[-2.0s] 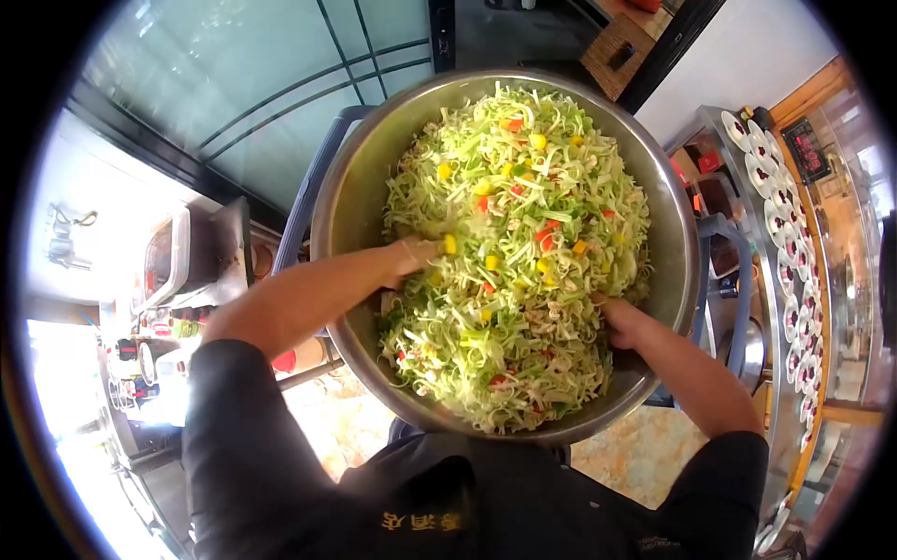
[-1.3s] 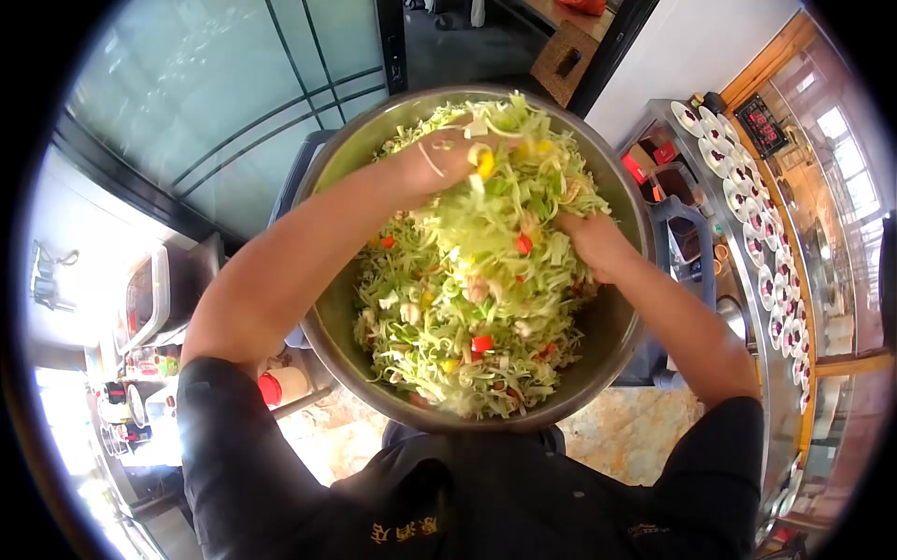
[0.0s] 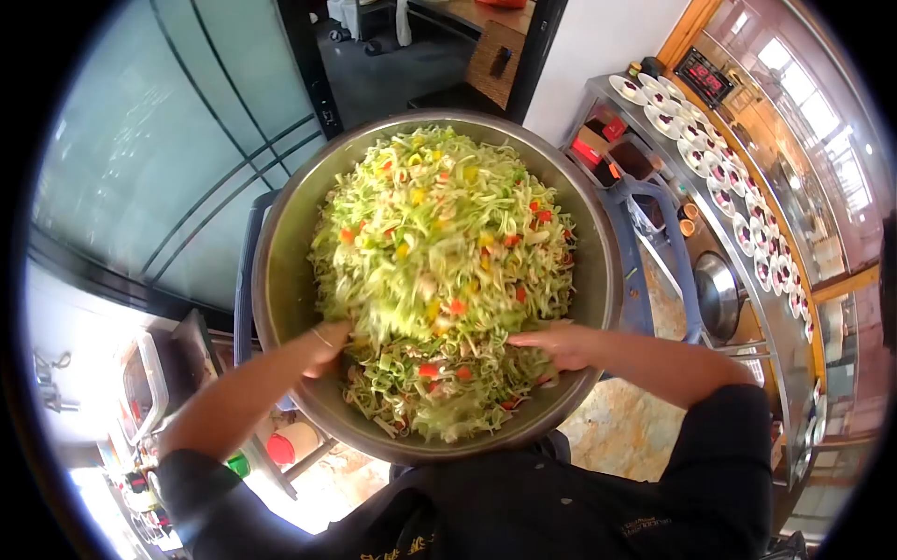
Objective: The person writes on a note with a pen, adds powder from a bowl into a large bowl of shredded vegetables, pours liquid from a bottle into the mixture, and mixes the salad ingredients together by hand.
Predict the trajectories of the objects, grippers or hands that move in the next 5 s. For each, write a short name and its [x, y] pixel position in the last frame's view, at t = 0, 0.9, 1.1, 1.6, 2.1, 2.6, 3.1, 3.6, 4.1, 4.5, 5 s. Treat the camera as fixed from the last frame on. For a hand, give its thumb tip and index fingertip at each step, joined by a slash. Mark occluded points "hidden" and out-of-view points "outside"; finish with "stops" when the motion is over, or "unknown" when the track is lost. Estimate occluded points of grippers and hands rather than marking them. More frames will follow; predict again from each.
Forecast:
left hand: [367, 312]/[365, 325] [381, 348]/[378, 318] [389, 341]/[373, 335] [395, 346]/[381, 334] [399, 356]/[379, 354] unknown
right hand: [506, 339]/[514, 340] [526, 310]/[517, 279] [549, 192]/[551, 186] [543, 185]/[543, 185] [533, 188]/[534, 187] [529, 203]/[528, 191] [524, 196]/[525, 187] [650, 256]/[653, 251] [490, 306]/[494, 318] [493, 283]/[490, 261] [480, 334]/[477, 344]

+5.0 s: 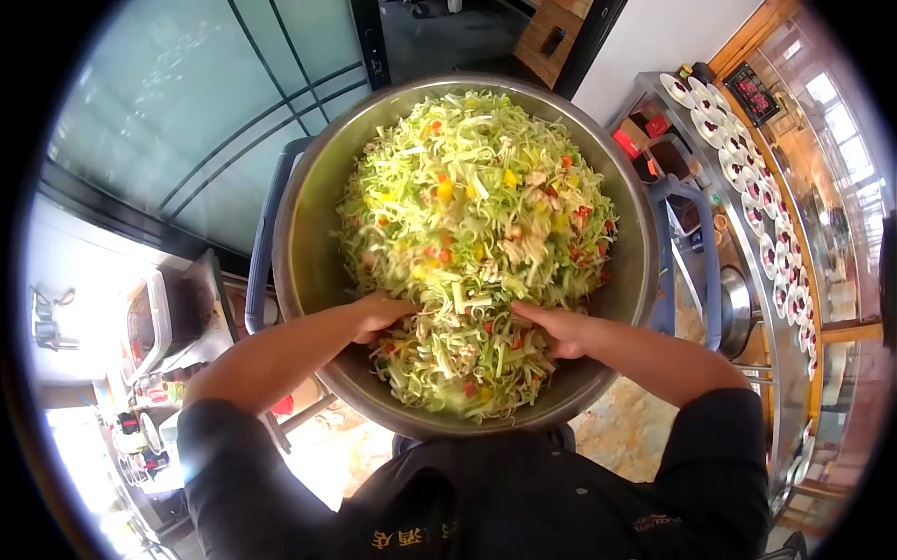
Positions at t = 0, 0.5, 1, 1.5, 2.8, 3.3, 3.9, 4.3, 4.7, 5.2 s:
left hand: [415, 306]/[411, 320] [444, 268]/[460, 251] [378, 253]/[376, 259] [434, 236]/[453, 235] [436, 173]/[403, 177] [428, 226]/[433, 236] [406, 170]/[397, 171] [416, 200]/[427, 216] [455, 131]/[458, 146] [405, 192]/[401, 192]
right hand: [513, 308]/[505, 318] [528, 327]/[526, 291] [558, 276]/[555, 277] [530, 276]/[521, 263] [562, 225]/[563, 221] [514, 230]/[505, 238] [561, 182]/[564, 167] [522, 201]/[506, 200] [536, 162]/[517, 155] [526, 176]/[523, 178]

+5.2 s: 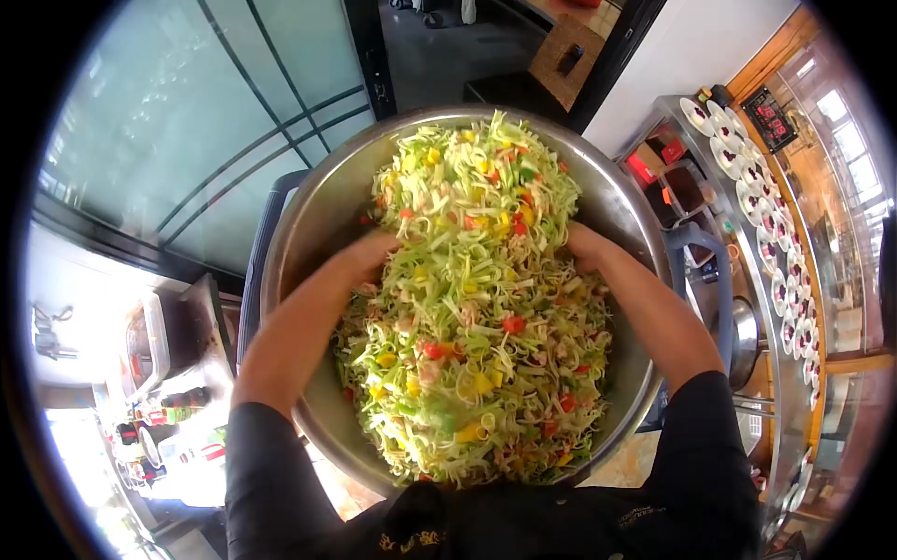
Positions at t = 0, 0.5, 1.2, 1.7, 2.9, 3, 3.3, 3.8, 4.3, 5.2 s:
shredded vegetable salad: [474, 301] [482, 320] [472, 299] [469, 314] [471, 325] [470, 319] [473, 320] [474, 303] [477, 301] [478, 310]
left hand: [406, 244]/[404, 239] [442, 216]/[455, 208] [428, 215]/[429, 226] [473, 189]/[446, 154] [395, 251]/[384, 257] [410, 261]/[409, 272] [449, 246]/[444, 267] [421, 227]/[412, 220] [456, 183]/[455, 187] [419, 185]/[415, 184]
right hand: [541, 232]/[537, 230] [574, 197]/[541, 204] [503, 210]/[504, 206] [541, 162]/[537, 153] [582, 265]/[584, 274] [560, 276]/[561, 280] [527, 247]/[507, 253] [530, 244]/[534, 234] [531, 215]/[514, 195] [560, 201]/[550, 208]

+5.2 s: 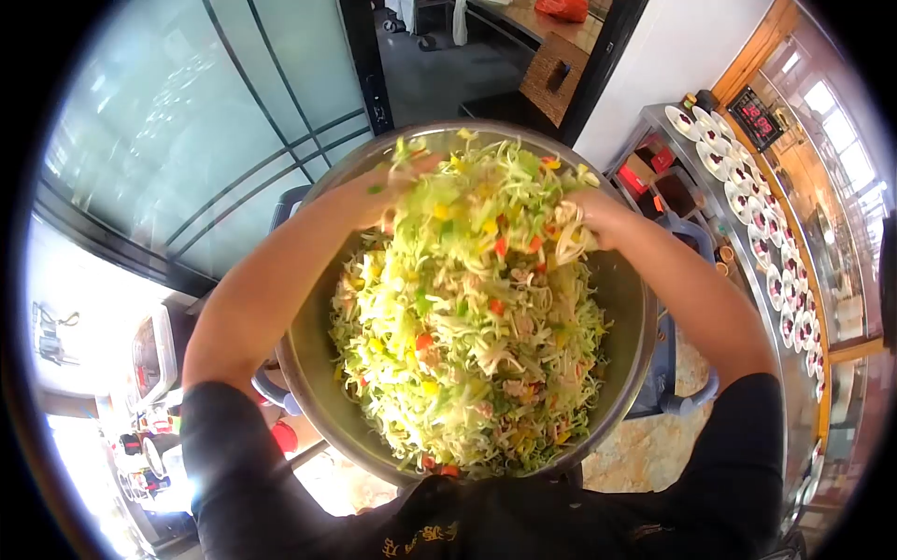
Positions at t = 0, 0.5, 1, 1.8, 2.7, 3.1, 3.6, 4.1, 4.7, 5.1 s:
left hand: [419, 193]/[415, 195] [436, 267]/[447, 270] [410, 242]/[413, 220] [446, 239]/[414, 231] [403, 377]/[403, 354] [389, 383]/[382, 332] [496, 169]/[485, 155] [404, 347]/[446, 301] [445, 266]/[448, 252] [535, 252]/[532, 243]
right hand: [544, 204]/[536, 211] [523, 275]/[518, 292] [565, 257]/[555, 264] [543, 249]/[547, 239] [458, 514]/[451, 470] [519, 359]/[511, 334] [527, 441]/[527, 428] [526, 437]/[552, 407] [520, 428]/[506, 408] [527, 432]/[518, 415]

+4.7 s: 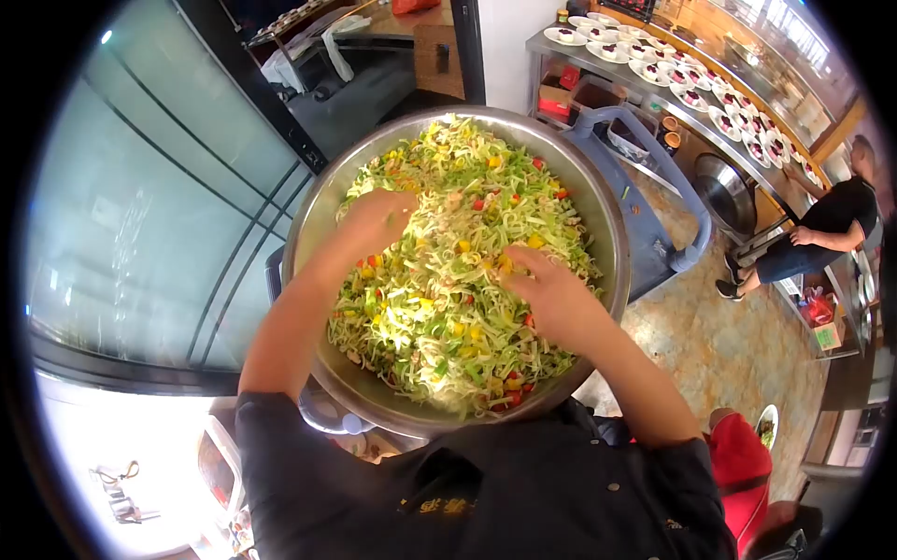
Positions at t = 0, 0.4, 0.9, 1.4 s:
left hand: [411, 219]/[409, 209] [479, 181]/[474, 177] [433, 175]/[434, 168] outside
right hand: [532, 298]/[508, 283] [542, 301]/[524, 289] [544, 310]/[525, 294] [526, 292]/[517, 288]

